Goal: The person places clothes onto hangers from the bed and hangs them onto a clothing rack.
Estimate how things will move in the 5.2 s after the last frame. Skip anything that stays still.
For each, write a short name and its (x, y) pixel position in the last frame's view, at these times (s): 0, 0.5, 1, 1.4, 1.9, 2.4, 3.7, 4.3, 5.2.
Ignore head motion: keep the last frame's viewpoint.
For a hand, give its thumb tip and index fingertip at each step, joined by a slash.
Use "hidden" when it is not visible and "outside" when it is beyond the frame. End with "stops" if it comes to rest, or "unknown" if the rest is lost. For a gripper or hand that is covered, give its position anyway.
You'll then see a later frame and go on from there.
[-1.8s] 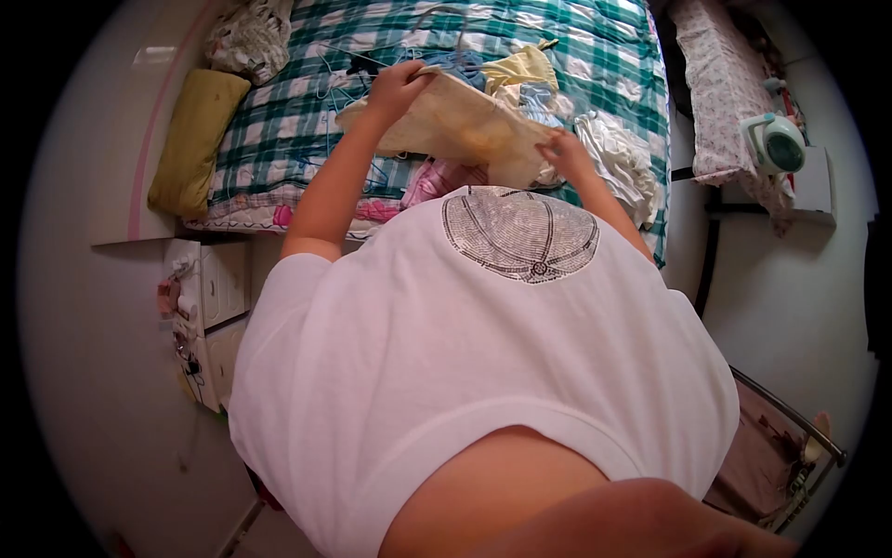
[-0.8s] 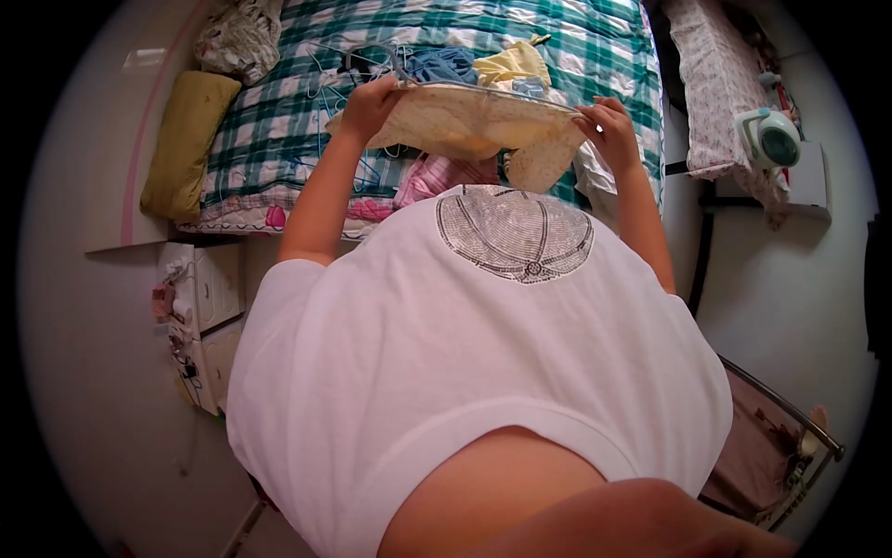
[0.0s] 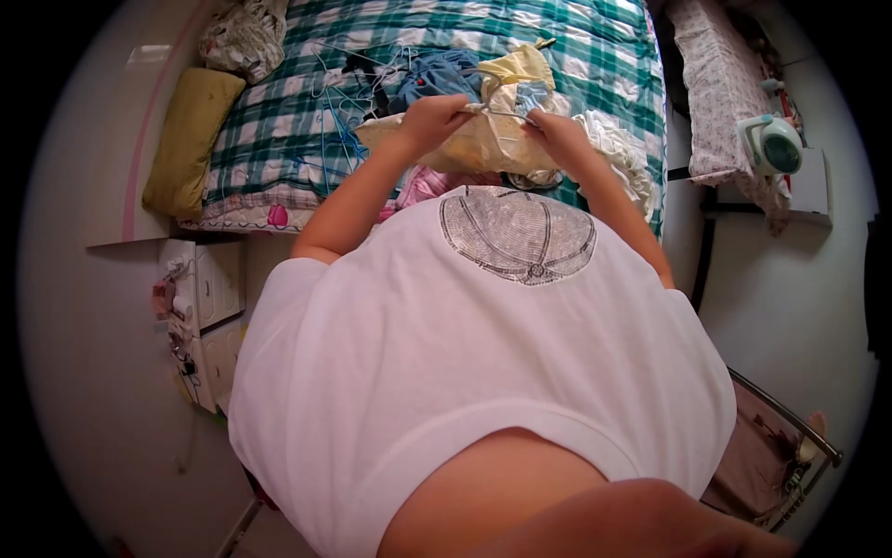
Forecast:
cream floral top: (481, 144) (487, 146) (490, 152) (488, 151) (491, 132) (482, 159) (525, 126) (495, 97) (459, 91)
white wire hanger: (499, 109) (544, 98) (508, 95) (489, 93) (487, 54) (528, 85) (546, 67) (482, 22) (407, 37)
left hand: (473, 113)/(457, 110) (437, 113)/(425, 115) (409, 112)/(395, 121) (422, 116)/(412, 121) (433, 102)/(433, 110) (499, 120)/(504, 118) (432, 81)/(421, 80) (390, 69)/(383, 77) (342, 103)/(344, 113)
right hand: (525, 128)/(532, 124) (563, 124)/(571, 126) (582, 148)/(585, 152) (585, 138)/(588, 140) (562, 118)/(567, 120) (492, 102)/(492, 109) (605, 114)/(610, 118) (564, 125)/(600, 110) (522, 117)/(528, 117)

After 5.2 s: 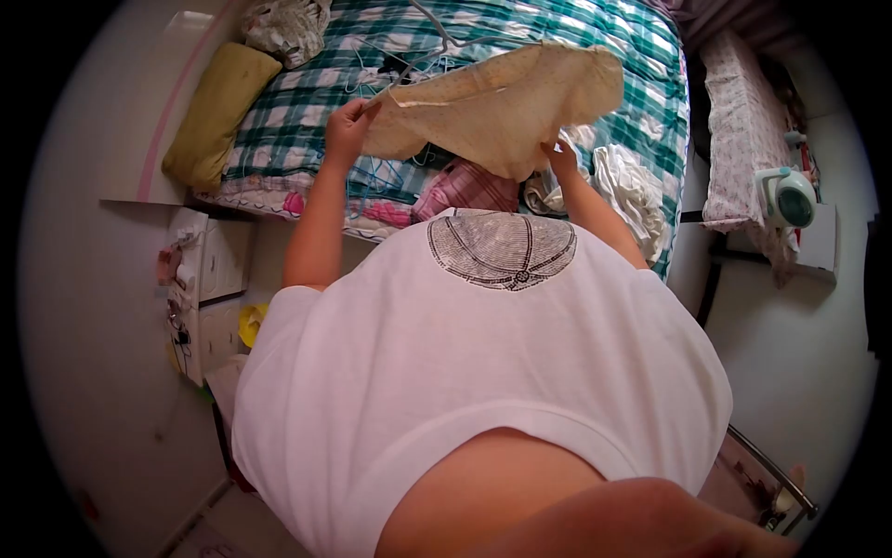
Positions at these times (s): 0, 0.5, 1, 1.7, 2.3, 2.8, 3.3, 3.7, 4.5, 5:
cream floral top: (491, 109) (487, 107) (501, 105) (500, 161) (509, 156) (557, 153) (545, 173) (568, 205) (564, 479) (532, 525)
white wire hanger: (449, 49) (400, 51) (413, 46) (503, 102) (566, 122) (667, 147) (662, 203) (690, 296) outside outside
left hand: (378, 103)/(378, 113) (354, 115)/(350, 123) (359, 100)/(356, 106) (409, 124)/(402, 127) (428, 93)/(418, 72) (516, 119)/(523, 109) (490, 153)/(499, 144) (488, 230)/(504, 217) (539, 385)/(552, 382) (555, 458)/(564, 456)
right hand: (547, 143)/(553, 143) (583, 176)/(583, 170) (632, 179)/(628, 165) (591, 149)/(610, 131) (603, 183)/(609, 192) (668, 220)/(664, 235) (639, 271)/(631, 284) (653, 339)/(640, 339) outside/(549, 550) outside

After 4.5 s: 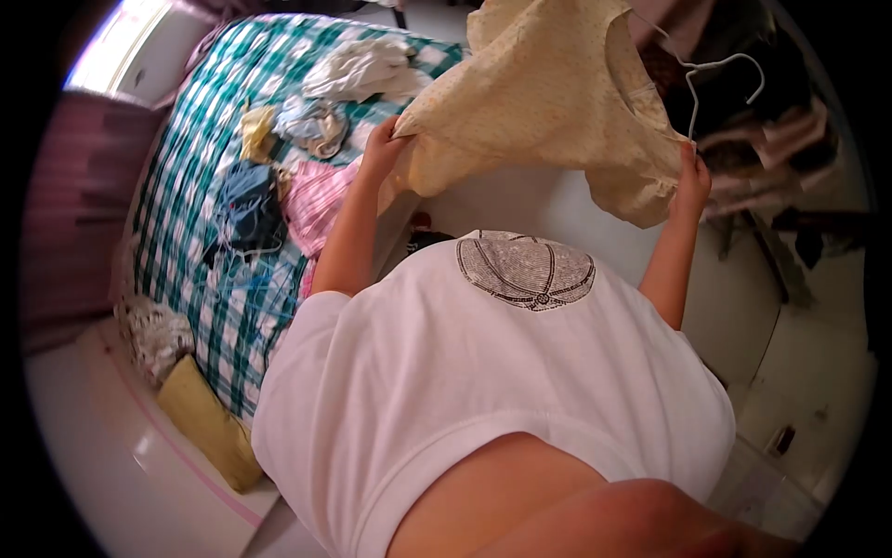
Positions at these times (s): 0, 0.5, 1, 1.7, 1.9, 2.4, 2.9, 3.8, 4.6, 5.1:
cream floral top: (537, 105) (676, 165) (738, 162) (784, 230) (801, 242) (822, 248) (838, 237) (851, 210) (850, 210) hidden
white wire hanger: (690, 77) (738, 171) (750, 166) (785, 226) (798, 241) (819, 241) (841, 243) hidden (851, 170) hidden
left hand: (413, 135)/(414, 122) (544, 133)/(547, 124) (679, 113)/(685, 112) (751, 188)/(748, 183) (767, 205)/(764, 199) (794, 219)/(791, 213) (812, 224)/(816, 224) (840, 199)/(846, 200) (837, 193)/(844, 197) (832, 195)/(840, 190)
right hand: (686, 143)/(678, 146) (724, 238)/(716, 252) (741, 236)/(737, 252) (777, 280)/(777, 285) (789, 282)/(790, 284) (798, 253)/(799, 253) (813, 221)/(812, 223) (849, 200)/(848, 192) (843, 174)/(840, 166) (834, 196)/(837, 186)

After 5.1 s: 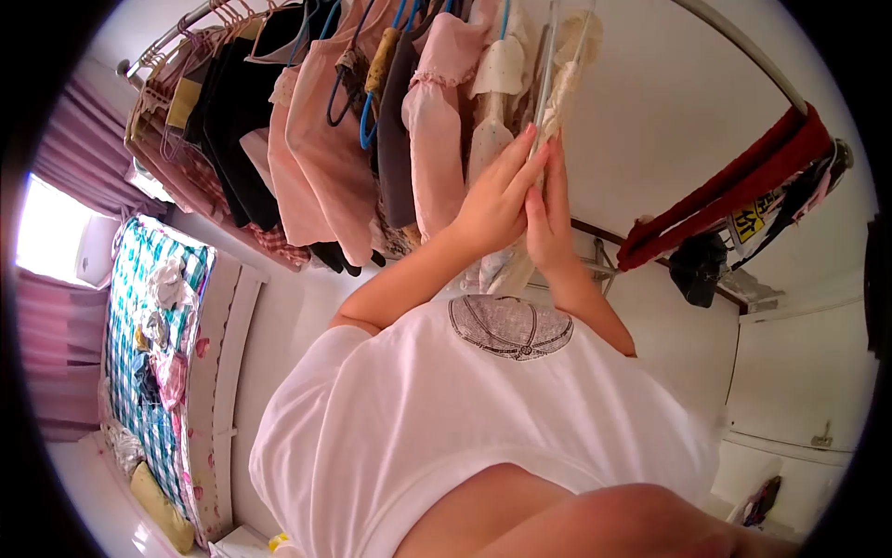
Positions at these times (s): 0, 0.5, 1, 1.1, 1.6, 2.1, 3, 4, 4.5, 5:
cream floral top: (555, 126) (431, 171) (322, 283) (322, 283) hidden hidden hidden hidden hidden hidden
light blue and cream garment: (155, 332) (155, 332) (155, 332) (155, 332) (155, 332) (155, 332) (155, 332) (155, 332) (141, 334) (123, 346)
left hand: (534, 190)/(545, 148) (451, 254)/(457, 215) (255, 333)/(227, 312) (239, 351)/(209, 335) (207, 400)/(184, 399) (159, 372)/(143, 375) (134, 385)/(125, 384) (151, 379)/(145, 378) (148, 368)/(144, 370) (137, 363)/(137, 359)
right hand: (533, 187)/(552, 139) (448, 254)/(465, 213) (252, 332)/(234, 300) (235, 352)/(213, 321) (205, 380)/(183, 360) (154, 349)/(138, 338) (130, 362)/(122, 349) (155, 326)/(148, 316) (143, 340)/(143, 338) (102, 332)/(102, 332)

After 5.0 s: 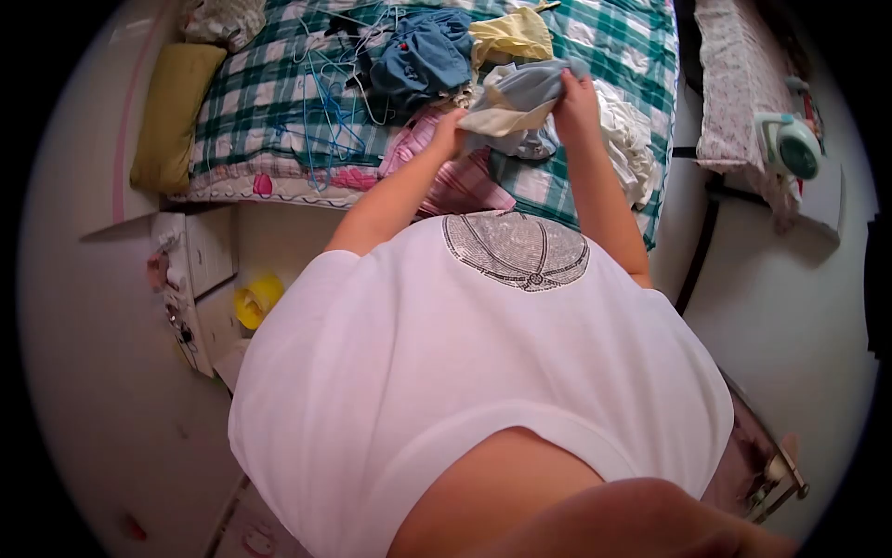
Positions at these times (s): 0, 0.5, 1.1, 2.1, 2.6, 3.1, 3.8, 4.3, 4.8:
light blue and cream garment: (513, 106) (410, 141) (409, 145) (412, 146) (437, 139) (464, 147) (457, 145) (443, 132) (446, 134)
left hand: (467, 122)/(473, 115) (416, 97)/(423, 97) (366, 112)/(377, 102) (383, 118)/(397, 105) (370, 121)/(375, 115) (396, 124)/(409, 120) (383, 128)/(378, 125) (376, 125)/(372, 123) (384, 117)/(379, 125)
right hand: (563, 69)/(560, 61) (435, 124)/(449, 101) (447, 120)/(441, 113) (487, 151)/(491, 149) (499, 111)/(495, 118) (558, 158)/(561, 148) (527, 127)/(537, 134) (485, 137)/(486, 146) (486, 160)/(487, 168)

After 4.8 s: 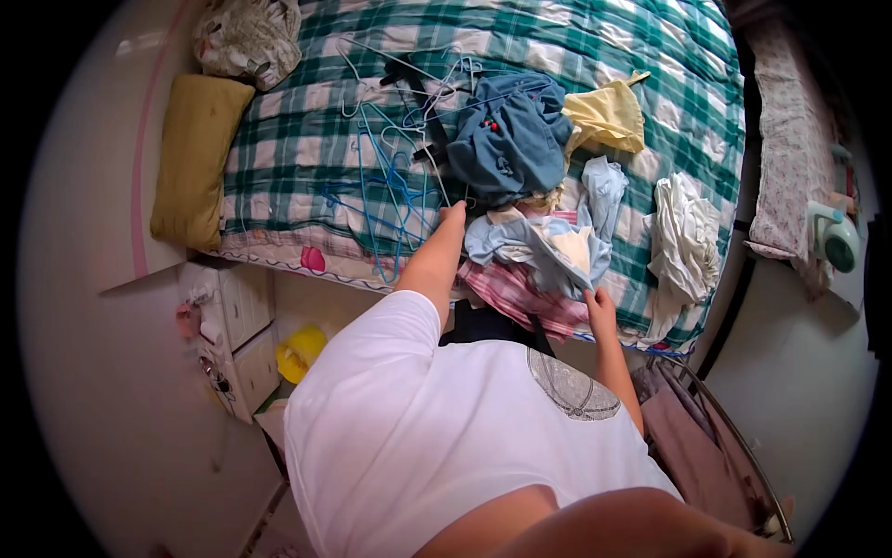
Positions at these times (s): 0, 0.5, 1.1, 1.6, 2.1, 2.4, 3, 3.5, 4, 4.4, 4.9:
light blue and cream garment: (541, 247) (541, 249) (540, 260) (555, 289) (564, 284) (581, 297) (586, 314) (609, 323) (617, 321) (603, 321) (607, 321)
white wire hanger: (428, 151) (430, 142) (443, 167) (498, 181) (553, 229) (610, 288) (618, 241) (667, 236) (700, 258) (640, 275) (639, 281)
left hand: (461, 203)/(452, 209) (448, 178)/(456, 188) (462, 208)/(472, 205) (509, 269)/(505, 268) (546, 313)/(547, 308) (582, 339)/(585, 337) (537, 245)/(517, 216) (620, 303)/(639, 283) (579, 293)/(576, 270) (548, 271)/(541, 265) (546, 280)/(546, 275)
right hand: (586, 290)/(585, 296) (579, 299)/(580, 302) (584, 295)/(585, 293) (615, 275)/(618, 269) (625, 272)/(624, 266) (643, 280)/(664, 263) (677, 278)/(662, 292) (691, 293)/(675, 295) (724, 299)/(710, 311) (698, 308)/(691, 324) (693, 299)/(685, 309)

